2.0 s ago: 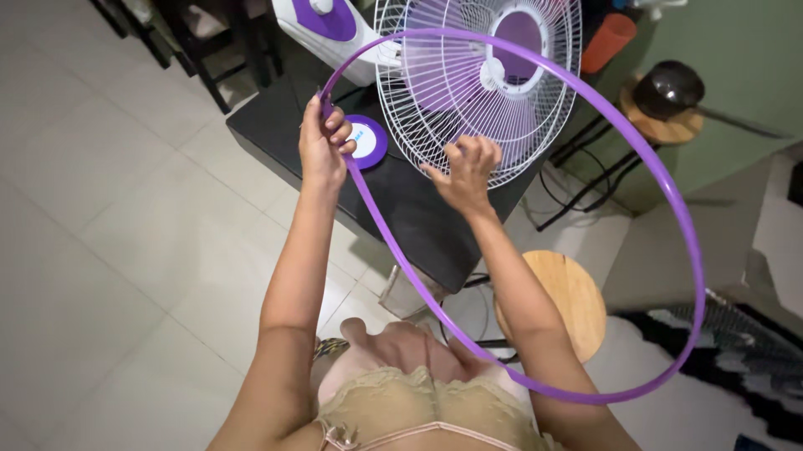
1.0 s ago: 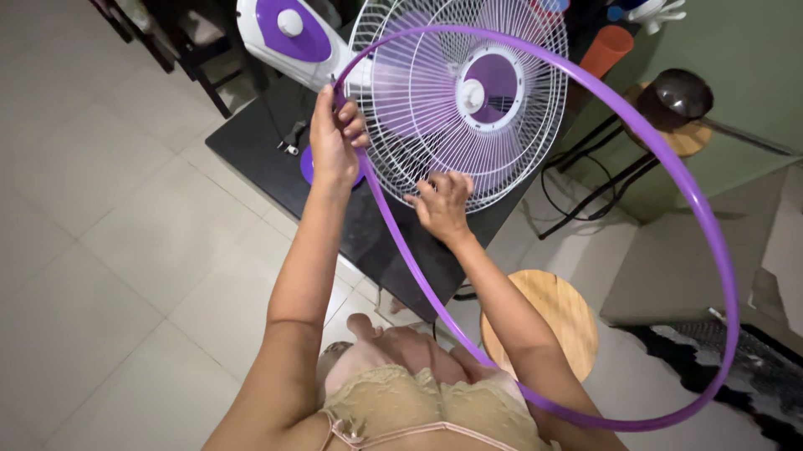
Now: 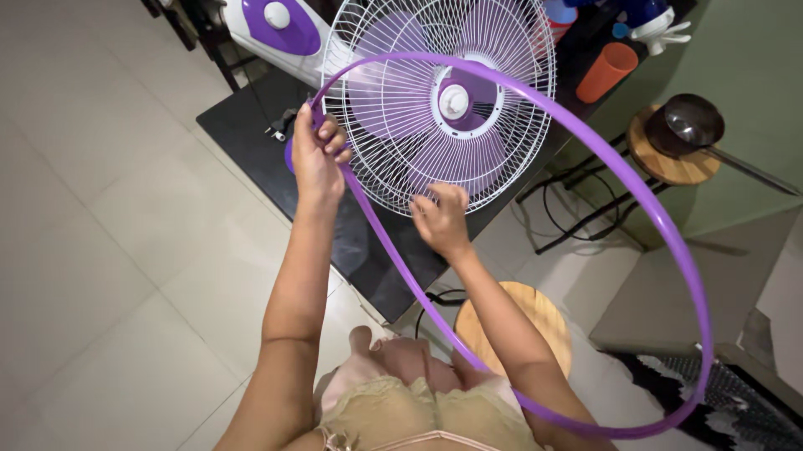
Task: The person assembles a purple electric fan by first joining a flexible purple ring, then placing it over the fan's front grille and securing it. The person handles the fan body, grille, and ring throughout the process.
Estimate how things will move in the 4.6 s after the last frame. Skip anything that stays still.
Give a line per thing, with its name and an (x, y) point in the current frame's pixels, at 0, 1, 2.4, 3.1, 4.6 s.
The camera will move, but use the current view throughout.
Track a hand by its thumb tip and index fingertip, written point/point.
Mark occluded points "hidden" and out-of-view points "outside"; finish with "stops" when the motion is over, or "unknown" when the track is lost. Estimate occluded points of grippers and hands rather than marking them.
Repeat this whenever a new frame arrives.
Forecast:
flexible purple ring: (514, 241) (509, 146) (395, 71) (399, 75) (389, 86)
white wire front fan grille: (447, 95) (458, 117) (458, 117) (403, 74) (399, 86)
left hand: (302, 107)/(318, 125) (329, 99)/(337, 97) (246, 15)/(249, 16) (264, 33)/(265, 22) outside
right hand: (414, 207)/(418, 198) (637, 218)/(687, 200) (528, 62)/(524, 50) stops

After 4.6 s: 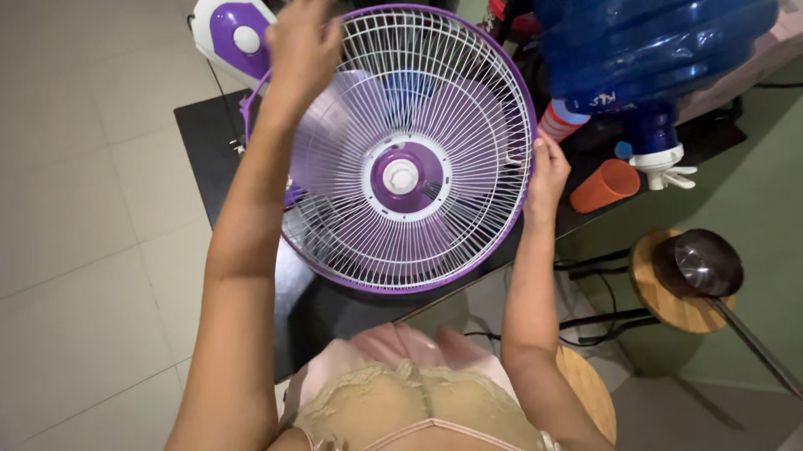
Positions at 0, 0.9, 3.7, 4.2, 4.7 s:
left hand: (336, 24)/(332, 4) (420, 2)/(407, 7) (442, 24)/(411, 15) unknown
right hand: (540, 139)/(534, 127) (539, 147)/(531, 136) (540, 175)/(540, 160) (532, 204)/(526, 187) (517, 212)/(517, 196)

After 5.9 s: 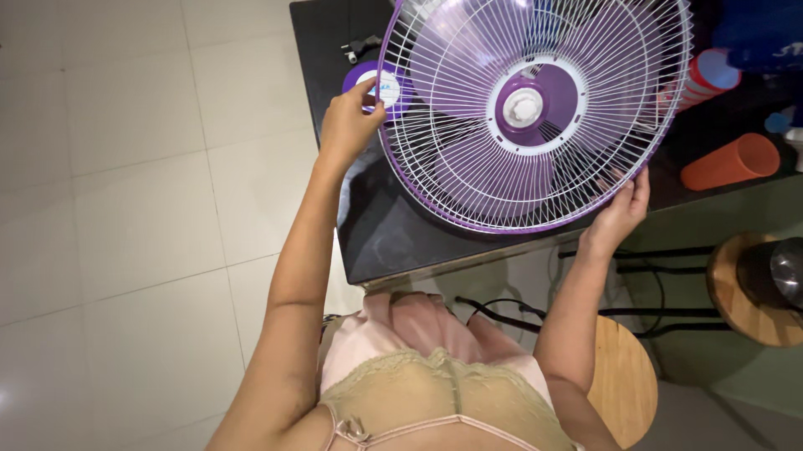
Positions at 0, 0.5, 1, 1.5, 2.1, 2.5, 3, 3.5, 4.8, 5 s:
flexible purple ring: (533, 85) (531, 90) (531, 95) (535, 85) (535, 81) (534, 86) (540, 96) (529, 95) (523, 72) (526, 67)
white wire front fan grille: (536, 91) (533, 96) (532, 101) (536, 91) (535, 86) (533, 91) (539, 99) (529, 98) (525, 75) (526, 71)
left hand: (380, 106)/(376, 79) (373, 107)/(380, 77) (376, 119)/(370, 91) (387, 146)/(377, 114) (381, 131)/(378, 107) (380, 134)/(374, 108) (413, 183)/(383, 148) (427, 195)/(394, 162) (454, 197)/(403, 165) (461, 193)/(419, 161)
right hand: (630, 181)/(640, 160) (627, 184)/(636, 162) (625, 191)/(638, 173) (620, 193)/(636, 173) (616, 193)/(636, 175) (610, 199)/(629, 182) (598, 215)/(626, 199) (565, 216)/(598, 203) (542, 212)/(577, 195) (543, 212)/(578, 197)

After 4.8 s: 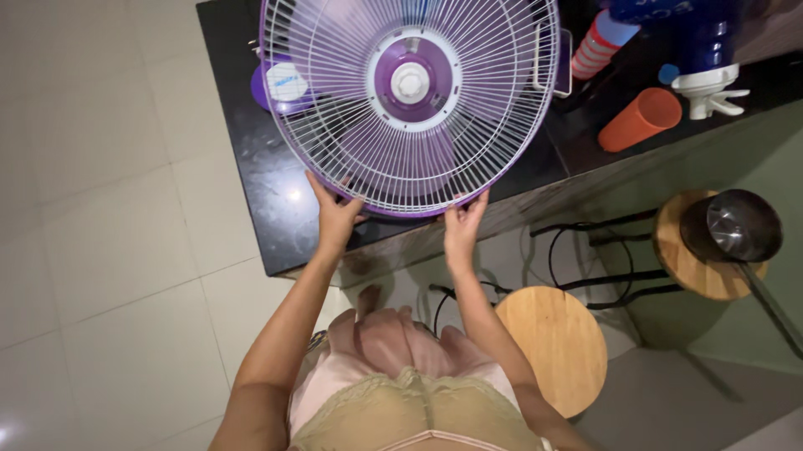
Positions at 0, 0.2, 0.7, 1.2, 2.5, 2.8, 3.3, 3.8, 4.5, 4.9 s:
flexible purple ring: (409, 69) (412, 63) (427, 67) (418, 74) (478, 70) (481, 71) (468, 72) (455, 64) (455, 55) (448, 64)
white wire front fan grille: (412, 71) (414, 67) (426, 76) (417, 84) (476, 72) (479, 75) (467, 76) (456, 71) (456, 62) (450, 73)
left hand: (360, 200)/(307, 173) (367, 196)/(322, 168) (379, 196)/(336, 173) (395, 210)/(345, 186) (368, 184)/(350, 161) (359, 172)/(347, 153) (326, 142)/(316, 121) (297, 109)/(296, 100) (289, 35)/(292, 45) (284, 21)/(292, 5)
right hand: (451, 205)/(485, 184) (454, 205)/(487, 185) (467, 207)/(498, 190) (467, 209)/(497, 189) (502, 208)/(523, 193) (497, 213)/(519, 197) (516, 210)/(534, 192) (559, 169)/(573, 151) (572, 137)/(584, 114) (586, 123)/(583, 115)

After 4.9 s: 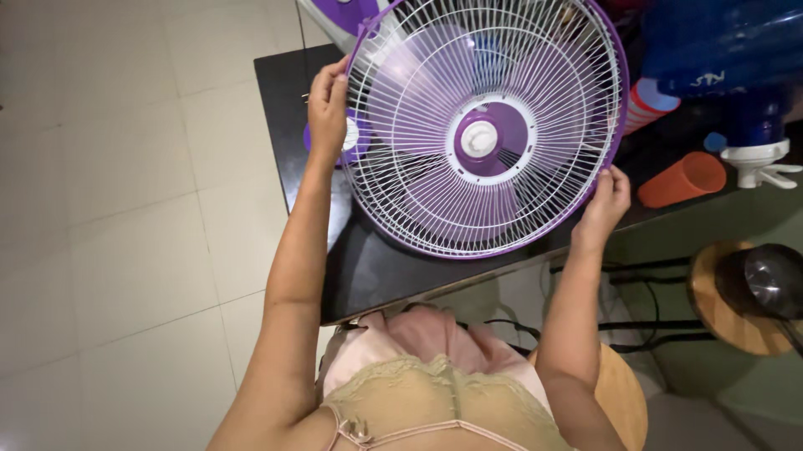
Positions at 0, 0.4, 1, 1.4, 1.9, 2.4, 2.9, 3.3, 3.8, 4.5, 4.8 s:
flexible purple ring: (484, 118) (473, 126) (462, 132) (474, 125) (474, 120) (473, 123) (468, 125) (463, 123) (476, 121) (490, 115) (502, 107)
white wire front fan grille: (486, 125) (474, 133) (466, 136) (476, 133) (471, 132) (471, 136) (468, 138) (464, 134) (479, 130) (493, 123) (505, 115)
left hand: (343, 78)/(350, 65) (339, 51)/(335, 36) (372, 17)/outside outside outside outside outside outside (350, 45)/(349, 20) (347, 101)/(343, 82) (357, 118)/(352, 91)
right hand: (607, 171)/(603, 164) (616, 140)/(616, 127) (613, 99)/(612, 89) (624, 84)/(617, 86) (621, 68)/(618, 63) (619, 76)/(611, 72) (618, 87)/(605, 77) (612, 103)/(605, 86) (622, 120)/(619, 104) (626, 142)/(626, 122) (627, 159)/(623, 140)

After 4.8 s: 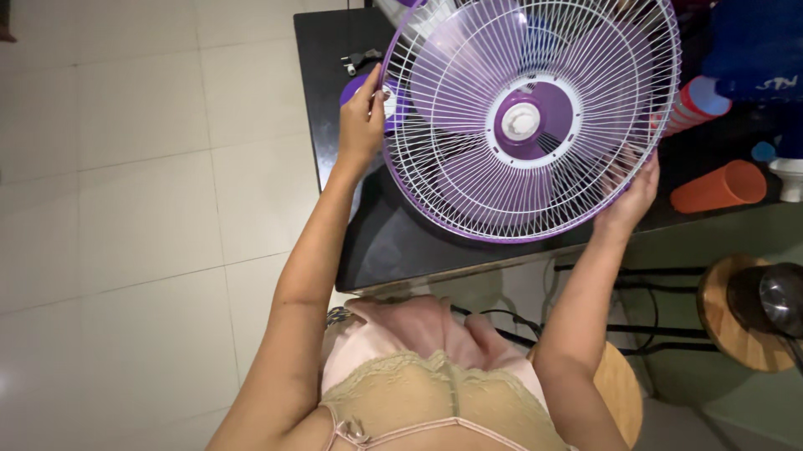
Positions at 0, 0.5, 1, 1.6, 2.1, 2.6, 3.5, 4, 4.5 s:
flexible purple ring: (531, 95) (531, 95) (526, 94) (526, 83) (523, 82) (518, 89) (519, 105) (514, 107) (508, 107)
white wire front fan grille: (533, 104) (532, 103) (527, 102) (526, 91) (523, 89) (519, 95) (518, 109) (512, 110) (505, 109)
left hand: (382, 94)/(379, 65) (382, 110)/(379, 90) (379, 100)/(379, 81) (377, 101)/(376, 82) (371, 97)/(373, 80) (373, 118)/(368, 97) (395, 188)/(385, 160) (401, 200)/(370, 171) (401, 203)/(388, 182)
right hand: (654, 161)/(651, 142) (654, 159)/(651, 141) (644, 168)/(642, 148) (637, 164)/(635, 146) (638, 164)/(634, 145) (632, 172)/(631, 152) (593, 214)/(606, 198) (585, 218)/(599, 201) (571, 221)/(590, 205)

